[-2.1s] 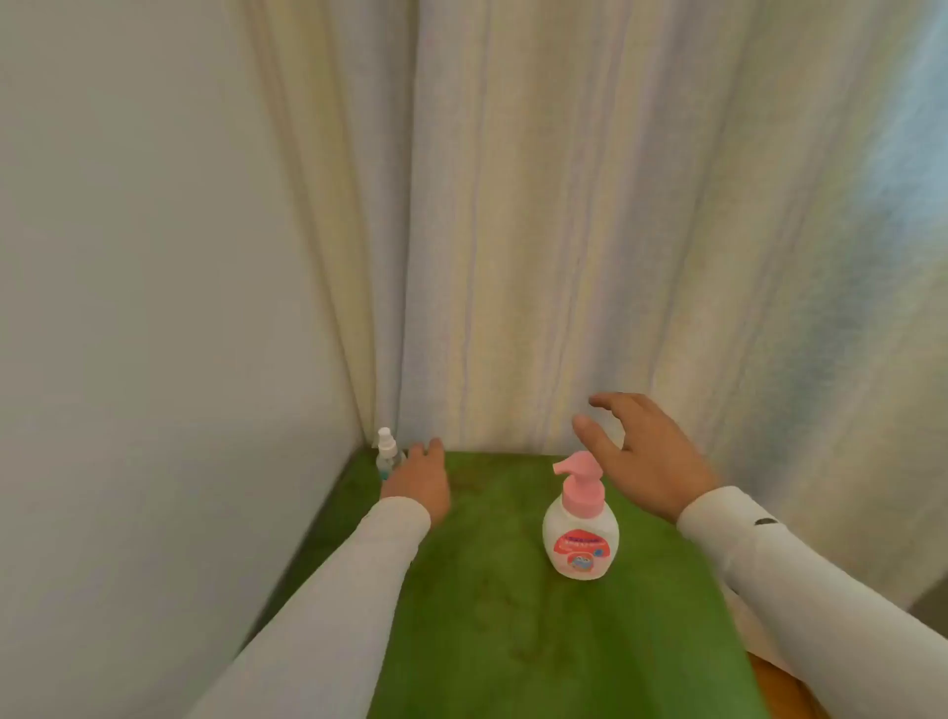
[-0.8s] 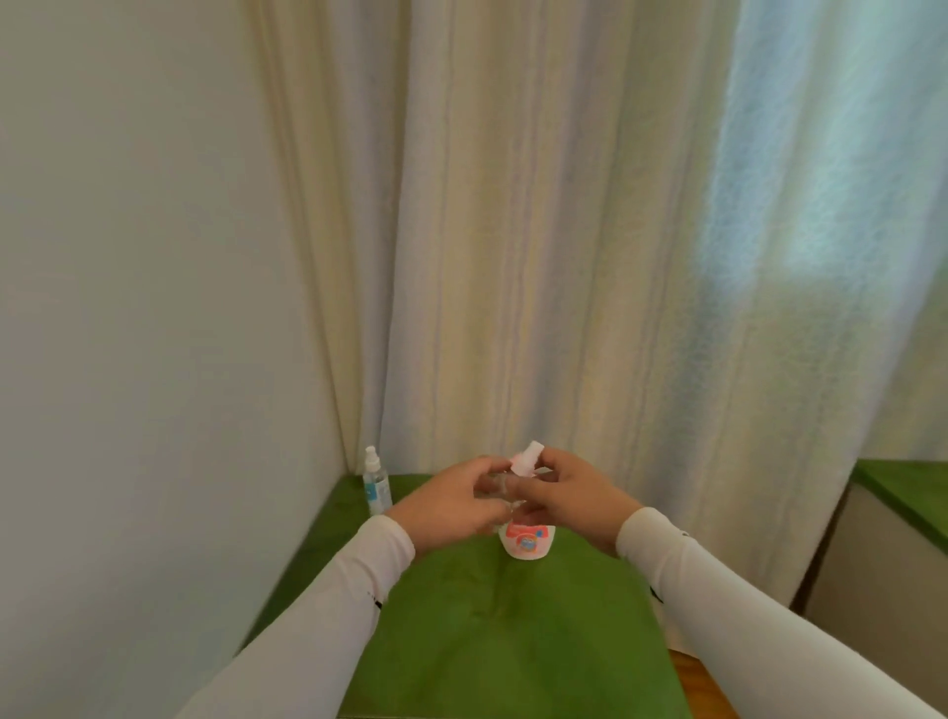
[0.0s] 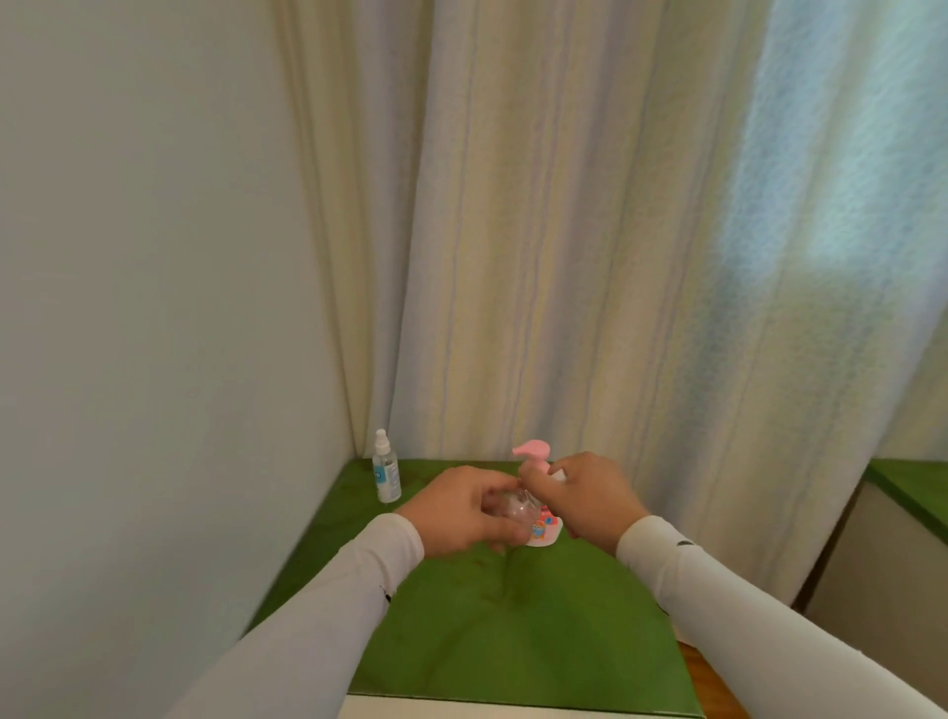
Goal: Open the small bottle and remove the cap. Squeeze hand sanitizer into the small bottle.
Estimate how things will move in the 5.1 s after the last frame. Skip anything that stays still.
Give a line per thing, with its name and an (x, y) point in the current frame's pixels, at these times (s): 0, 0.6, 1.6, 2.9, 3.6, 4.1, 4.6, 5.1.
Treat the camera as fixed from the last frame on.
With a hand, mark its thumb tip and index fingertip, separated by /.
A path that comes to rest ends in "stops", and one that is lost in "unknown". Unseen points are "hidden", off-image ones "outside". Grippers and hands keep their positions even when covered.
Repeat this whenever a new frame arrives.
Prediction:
small clear plastic bottle: (514, 507) (501, 512) (475, 550) (452, 547) (486, 479) (498, 459) stops
white spray cap with tube: (554, 479) (547, 488) (533, 531) (522, 576) stops
left hand: (529, 536)/(544, 501) (519, 538)/(527, 510) (483, 579)/(491, 537) (466, 567)/(465, 538) (502, 484)/(503, 466) (507, 466)/(511, 448) (514, 467)/(516, 453) (513, 467)/(517, 453)
right hand: (526, 466)/(560, 507) (511, 477)/(527, 493) (507, 544)/(513, 534) (503, 570)/(516, 556) (556, 405)/(556, 430) (525, 424)/(525, 453) (521, 443)/(529, 455) (525, 446)/(527, 459)

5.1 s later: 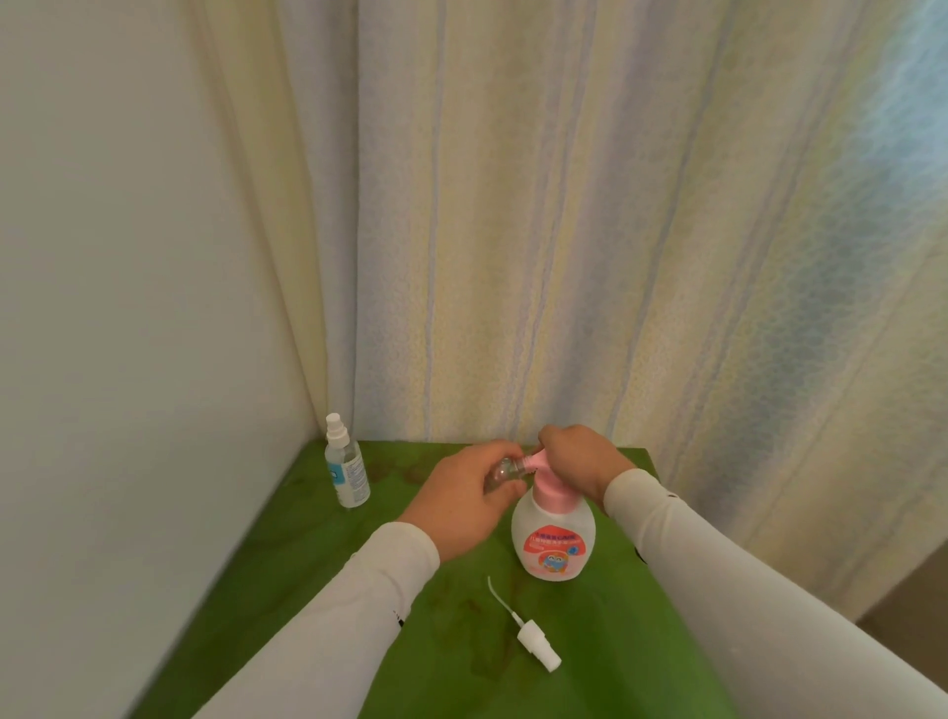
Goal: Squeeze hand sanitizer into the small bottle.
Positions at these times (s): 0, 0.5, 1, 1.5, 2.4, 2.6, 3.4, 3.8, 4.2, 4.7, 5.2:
right hand: (539, 440)/(542, 456) (540, 442)/(545, 455) (544, 433)/(531, 455) (544, 427)/(528, 450) (544, 436)/(528, 457) (541, 433)/(529, 451) (541, 424)/(528, 445) (541, 424)/(529, 447) (539, 429)/(525, 446) (546, 440)/(529, 457) (541, 438)/(532, 457)

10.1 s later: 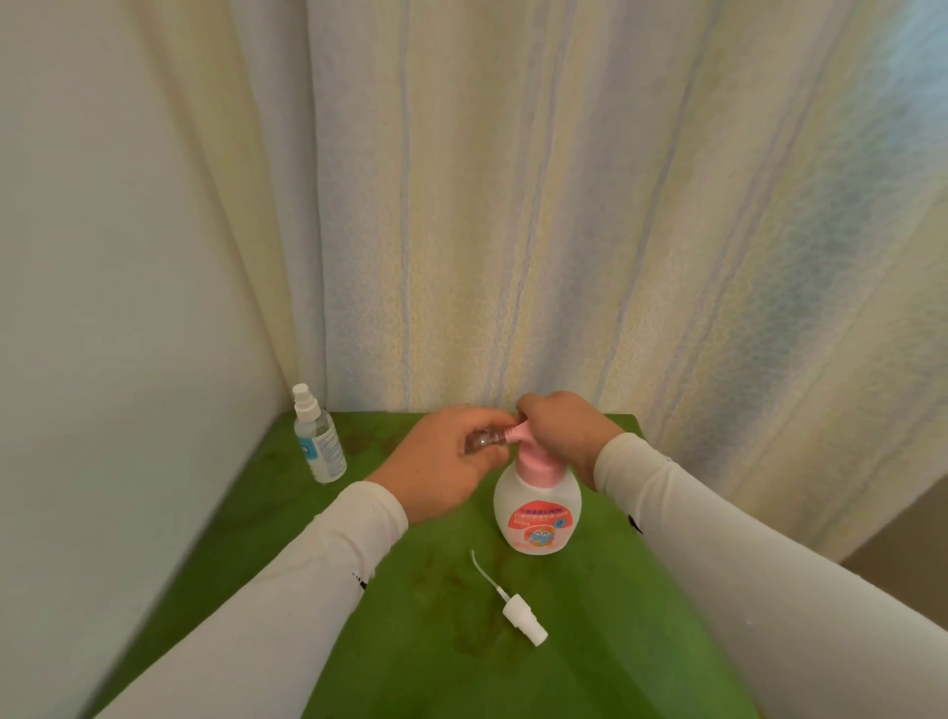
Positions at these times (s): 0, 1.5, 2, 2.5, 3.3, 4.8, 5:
right hand: (521, 404)/(517, 422) (521, 412)/(515, 429) (509, 411)/(513, 427) (513, 420)/(521, 427) (509, 411)/(516, 428) (512, 423)/(519, 436) (521, 400)/(515, 417)

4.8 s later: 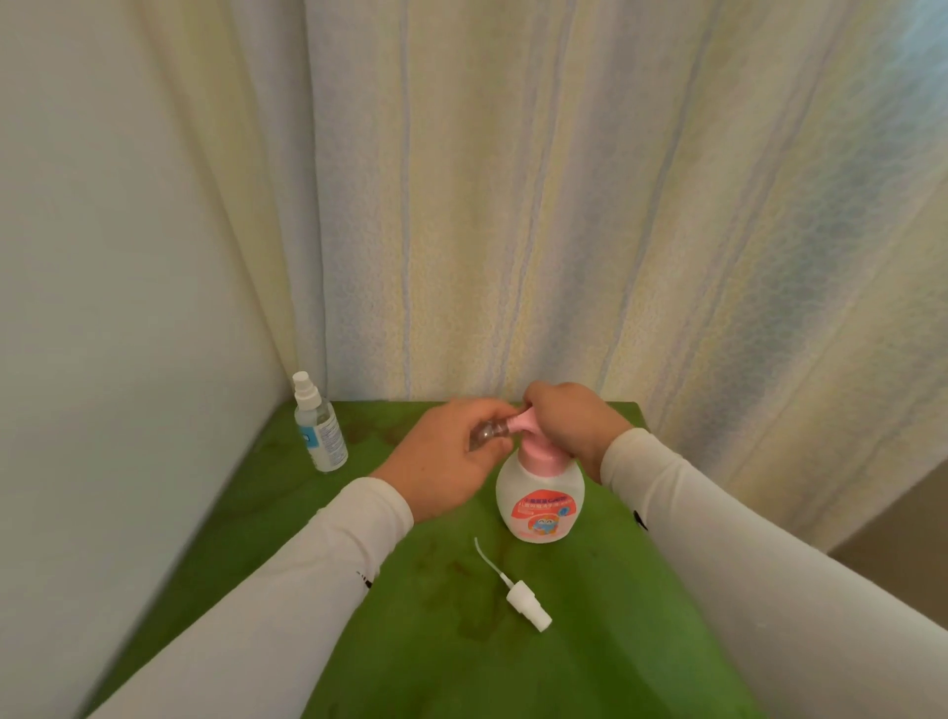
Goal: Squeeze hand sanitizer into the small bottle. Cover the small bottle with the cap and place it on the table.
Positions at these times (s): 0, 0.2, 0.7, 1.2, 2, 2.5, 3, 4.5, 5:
small clear plastic bottle: (489, 431) (489, 420) (489, 423) (489, 434) (490, 430) (489, 429) (490, 421) (454, 454) (423, 534)
left hand: (511, 438)/(529, 422) (510, 429)/(527, 416) (511, 431)/(526, 415) (511, 438)/(528, 420) (513, 438)/(530, 419) (512, 431)/(529, 417) (513, 428)/(527, 415) (481, 441)/(476, 411) (456, 518)/(454, 489)
right hand: (514, 410)/(521, 423) (523, 386)/(517, 403) (530, 386)/(520, 405) (514, 412)/(518, 429) (529, 397)/(526, 413) (529, 391)/(525, 405) (529, 389)/(524, 402) (549, 414)/(561, 443) (506, 584)/(512, 562)

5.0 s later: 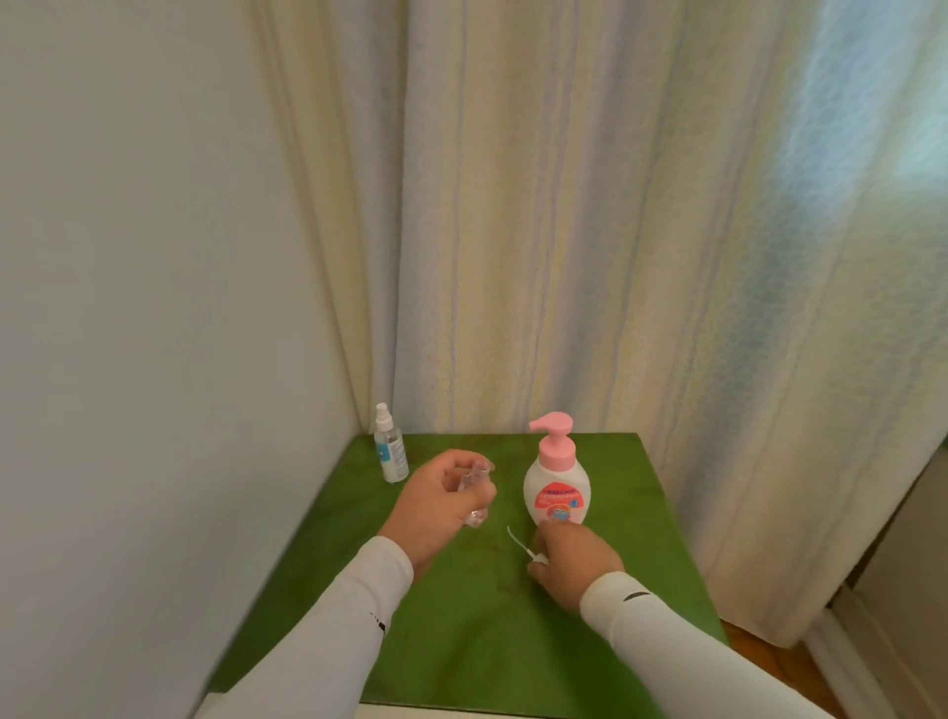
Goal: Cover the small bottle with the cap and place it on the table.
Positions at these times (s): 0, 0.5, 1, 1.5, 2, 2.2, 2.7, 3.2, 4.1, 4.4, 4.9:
small clear plastic bottle: (474, 495) (456, 493) (457, 487) (486, 494) (505, 502) (508, 504) (512, 504) (512, 500) (503, 483) (492, 477) (490, 487)
white spray cap with tube: (539, 559) (545, 435) (523, 439) (524, 464) (540, 466) (544, 463) (546, 456) (548, 454) (538, 449) (527, 447) (520, 453)
left hand: (495, 484)/(493, 468) (478, 485)/(469, 463) (483, 491)/(476, 466) (510, 504)/(501, 478) (533, 513)/(513, 485) (541, 512)/(519, 478) (551, 512)/(514, 462) (547, 510)/(516, 462) (539, 496)/(524, 458) (521, 485)/(524, 455) (507, 490)/(515, 465)
right hand: (531, 553)/(536, 541) (527, 441)/(527, 431) (507, 444)/(501, 438) (485, 466)/(507, 477) (503, 472)/(541, 486) (497, 459)/(536, 475) (502, 454)/(532, 467) (506, 456)/(534, 467) (501, 443)/(529, 462) (498, 455)/(510, 453) (490, 456)/(511, 463)

